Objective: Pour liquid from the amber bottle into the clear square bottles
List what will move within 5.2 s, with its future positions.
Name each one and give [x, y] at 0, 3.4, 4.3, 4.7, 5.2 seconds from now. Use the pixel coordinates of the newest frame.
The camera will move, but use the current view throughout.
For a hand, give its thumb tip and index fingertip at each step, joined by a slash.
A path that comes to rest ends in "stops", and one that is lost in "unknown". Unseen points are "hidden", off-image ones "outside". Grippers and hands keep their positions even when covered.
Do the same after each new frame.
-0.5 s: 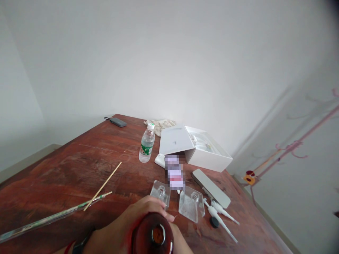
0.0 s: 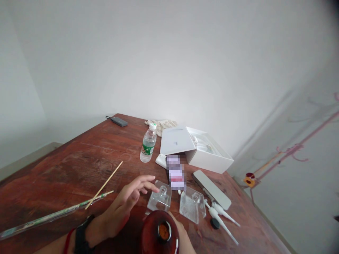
amber bottle: [160, 236] [157, 221] [162, 217] [164, 214] [164, 213]
clear square bottle: [160, 197] [154, 194] [154, 192] [149, 181] [151, 183]
left hand: [139, 185]/[152, 184] [145, 207]/[149, 183] [146, 205]/[148, 182] [145, 192]/[142, 168] [149, 195]/[146, 172]

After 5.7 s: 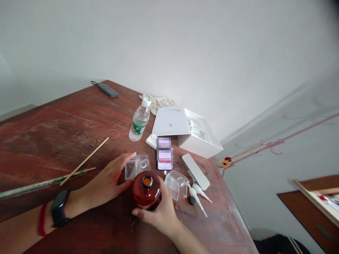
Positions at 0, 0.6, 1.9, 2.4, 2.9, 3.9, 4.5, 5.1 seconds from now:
amber bottle: [147, 191] [147, 190] [147, 189] [147, 190] [147, 190] [140, 190] stops
clear square bottle: [137, 167] [138, 165] [136, 164] [136, 165] [136, 166] [132, 164] stops
left hand: [135, 177]/[137, 154] [135, 178]/[136, 155] [133, 175]/[133, 150] [131, 176]/[135, 152] [131, 177]/[133, 153] [123, 176]/[128, 150] [120, 173]/[129, 149] [123, 174]/[129, 149]
right hand: [133, 213]/[144, 177] [130, 221]/[143, 177] [131, 217]/[144, 177] [132, 216]/[145, 177] [132, 214]/[143, 177] [126, 227]/[143, 174] stops

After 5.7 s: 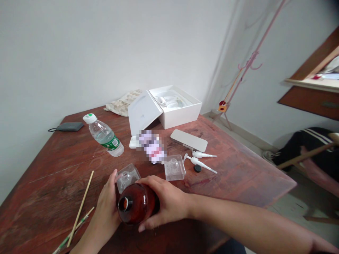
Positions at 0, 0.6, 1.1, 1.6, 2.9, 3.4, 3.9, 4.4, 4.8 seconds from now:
amber bottle: [138, 204] [138, 205] [140, 208] [150, 202] [195, 202] [194, 207] [191, 202] [193, 201] [194, 200]
clear square bottle: [128, 177] [128, 177] [129, 178] [130, 181] [154, 204] [153, 207] stops
left hand: [126, 194]/[115, 170] [124, 195]/[115, 171] [127, 192]/[120, 170] [136, 190]/[127, 167] [159, 226]/[159, 186] [159, 220]/[158, 181] [162, 219]/[160, 182] stops
right hand: [140, 244]/[133, 186] [140, 245]/[133, 186] [143, 248]/[134, 190] [140, 243]/[144, 182] [194, 233]/[187, 181] [195, 235]/[184, 187] [194, 230]/[181, 184] [199, 223]/[181, 183] [201, 222]/[182, 183]

